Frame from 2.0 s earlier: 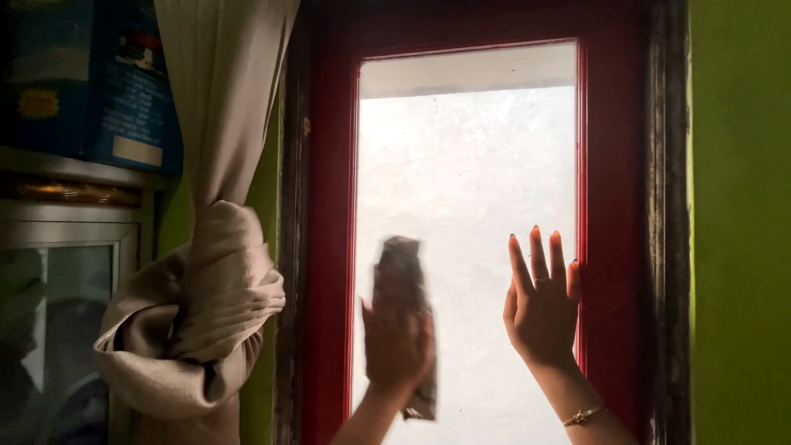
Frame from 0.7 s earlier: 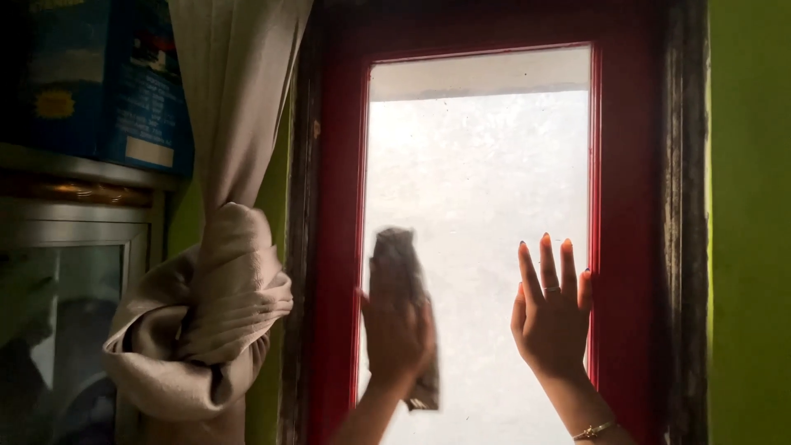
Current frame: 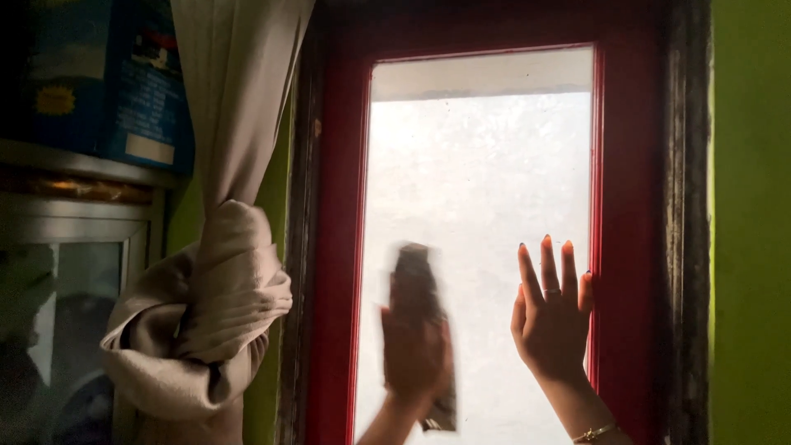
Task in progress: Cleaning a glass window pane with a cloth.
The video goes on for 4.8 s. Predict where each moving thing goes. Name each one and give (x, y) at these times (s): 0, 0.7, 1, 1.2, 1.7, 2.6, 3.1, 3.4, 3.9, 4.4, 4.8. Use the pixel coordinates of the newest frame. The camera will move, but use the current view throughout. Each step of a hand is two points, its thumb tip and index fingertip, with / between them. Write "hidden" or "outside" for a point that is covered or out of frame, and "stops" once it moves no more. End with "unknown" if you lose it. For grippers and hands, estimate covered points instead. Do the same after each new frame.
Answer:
checkered cloth: (420, 336) (416, 324) (488, 310) (476, 312) (479, 304) (490, 287) (473, 319) (570, 282) (498, 271) (489, 328) (570, 294)
left hand: (446, 321)/(418, 278) (435, 304)/(406, 263) (465, 281)/(470, 235) (421, 262)/(412, 220) (436, 273)/(416, 230) (424, 269)/(419, 229) (435, 272)/(416, 229) (421, 266)/(419, 228) stops
right hand: (520, 288)/(523, 246) (496, 298)/(512, 253) (486, 313)/(485, 272) (486, 310)/(487, 270) (448, 301)/(445, 258) (447, 279)/(451, 239) (442, 299)/(463, 260) (515, 268)/(529, 249) (459, 263)/(465, 230) (451, 306)/(473, 267) (518, 267)/(549, 233)

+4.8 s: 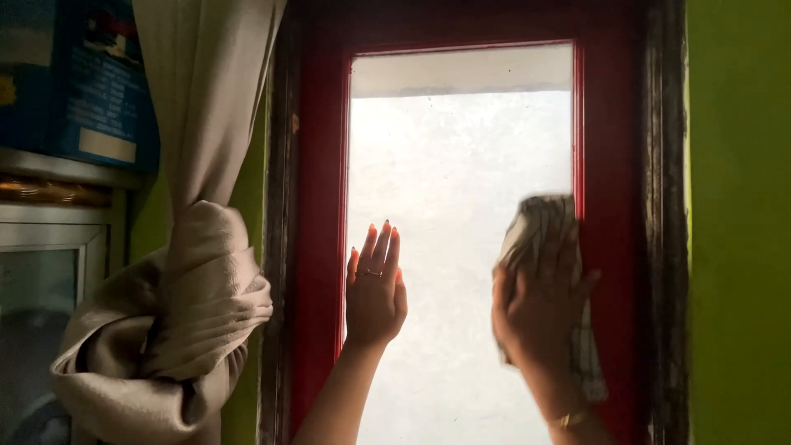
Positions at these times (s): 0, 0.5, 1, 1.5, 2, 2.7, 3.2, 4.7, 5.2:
checkered cloth: (550, 294) (477, 281) (473, 343) (536, 313) (465, 286) (454, 331) (508, 344) (504, 343) (540, 310)
left hand: (394, 272)/(394, 230) (391, 273)/(395, 232) (396, 275)/(392, 232) (390, 273)/(392, 231) (401, 272)/(396, 231) (413, 280)/(397, 235) (402, 274)/(399, 233) (397, 276)/(400, 236) (395, 277)/(399, 236)
right hand: (498, 267)/(529, 233) (438, 275)/(443, 234) (427, 331)/(439, 291) (488, 288)/(515, 249) (423, 277)/(436, 233) (414, 323)/(423, 284) (463, 321)/(498, 285) (456, 323)/(489, 283) (485, 294)/(513, 252)

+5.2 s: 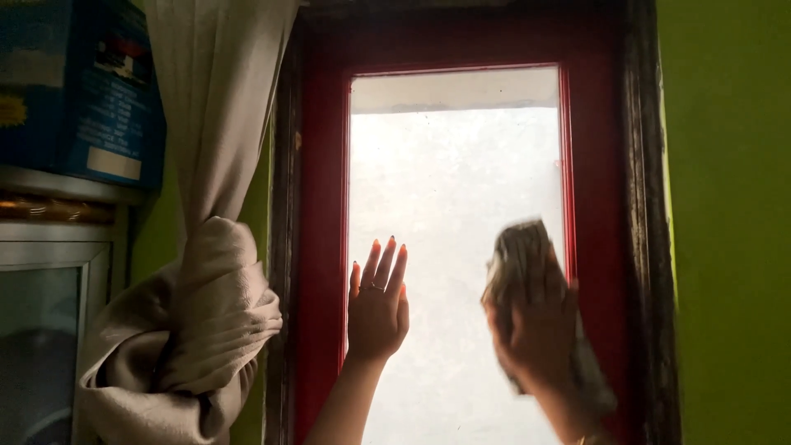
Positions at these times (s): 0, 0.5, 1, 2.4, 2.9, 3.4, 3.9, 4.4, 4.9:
checkered cloth: (539, 314) (509, 294) (470, 350) (454, 349) (387, 303) (445, 307) (438, 345) (381, 298) (453, 311)
left hand: (399, 285)/(402, 246) (398, 284)/(403, 246) (398, 287)/(403, 249) (453, 309)/(472, 306) (400, 283)/(382, 244) (478, 297)/(477, 251) (463, 325)/(447, 285) (407, 282)/(390, 243) (481, 298)/(481, 255)
right hand: (487, 300)/(512, 259) (460, 284)/(473, 253) (427, 337)/(446, 295) (496, 291)/(517, 250) (500, 294)/(519, 252) (507, 295)/(513, 254) (508, 292)/(517, 256) stops

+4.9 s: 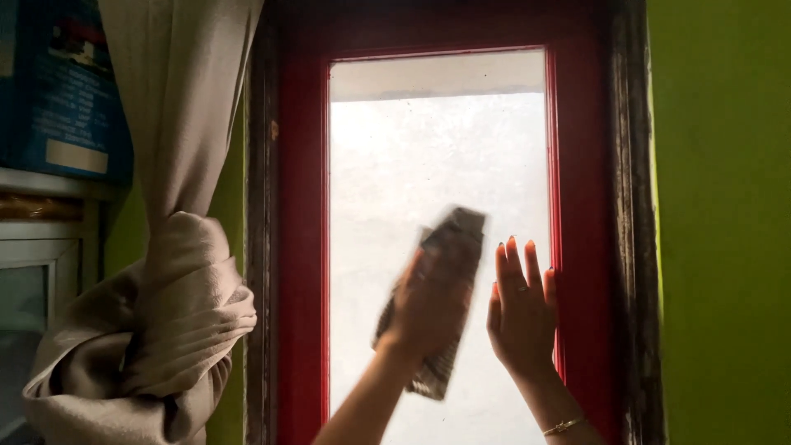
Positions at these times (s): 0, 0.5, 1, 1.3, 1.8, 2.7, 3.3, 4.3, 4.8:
checkered cloth: (435, 303) (404, 347) (368, 305) (436, 350) (376, 329) (446, 334) (383, 335) (458, 324) (457, 313)
left hand: (464, 289)/(464, 245) (431, 326)/(423, 283) (392, 279)/(372, 241) (464, 334)/(458, 294) (399, 302)/(383, 270) (478, 317)/(485, 278) (405, 307)/(383, 272) (458, 300)/(450, 260) (399, 258)/(389, 221)
right hand: (496, 284)/(505, 246) (496, 285)/(502, 245) (498, 284)/(503, 245) (496, 286)/(503, 247) (497, 286)/(503, 245) (498, 287)/(503, 248) (500, 286)/(502, 247) (478, 304)/(484, 261) (468, 308)/(470, 266)

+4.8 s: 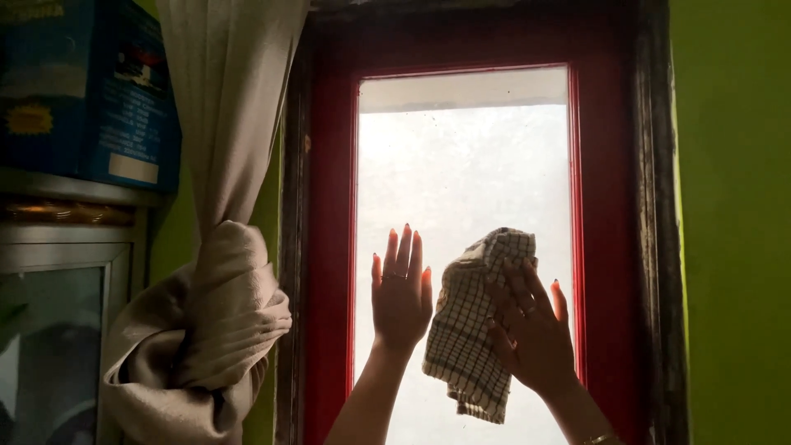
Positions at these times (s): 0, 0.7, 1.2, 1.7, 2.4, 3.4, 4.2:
checkered cloth: (480, 324) (477, 285) (469, 336) (523, 331) (532, 318) (495, 360) (481, 347)
left hand: (422, 268)/(413, 233) (422, 275)/(410, 236) (420, 276)/(409, 239) (411, 281)/(411, 240) stops
right hand: (490, 319)/(492, 277) (435, 286)/(447, 248) (434, 318)/(447, 282) (484, 309)/(512, 274) (490, 297)/(518, 265) (457, 351)/(477, 319) (442, 337)/(460, 300)

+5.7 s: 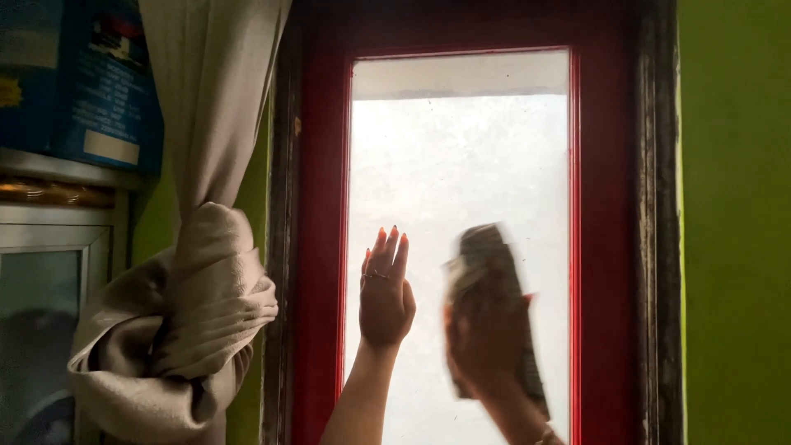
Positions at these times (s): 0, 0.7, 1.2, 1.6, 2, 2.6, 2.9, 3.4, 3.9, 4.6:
checkered cloth: (493, 319) (520, 309) (524, 265) (470, 313) (534, 286) (544, 275) (483, 330) (526, 293) (449, 303) (464, 303)
left hand: (395, 276)/(403, 236) (389, 272)/(399, 237) (391, 274)/(403, 238) (395, 277)/(406, 239) (403, 267)/(401, 233) (399, 266)/(403, 230) (400, 268)/(402, 232) (418, 279)/(415, 241) (433, 287)/(420, 248) (476, 303)/(467, 255)
right hand: (452, 304)/(481, 265) (477, 289)/(503, 253) (469, 266)/(479, 236) (427, 309)/(437, 270) (488, 267)/(510, 231) (494, 267)/(521, 231) (442, 319)/(466, 282) (480, 275)/(507, 239) (492, 263)/(505, 221) (501, 275)/(506, 236)

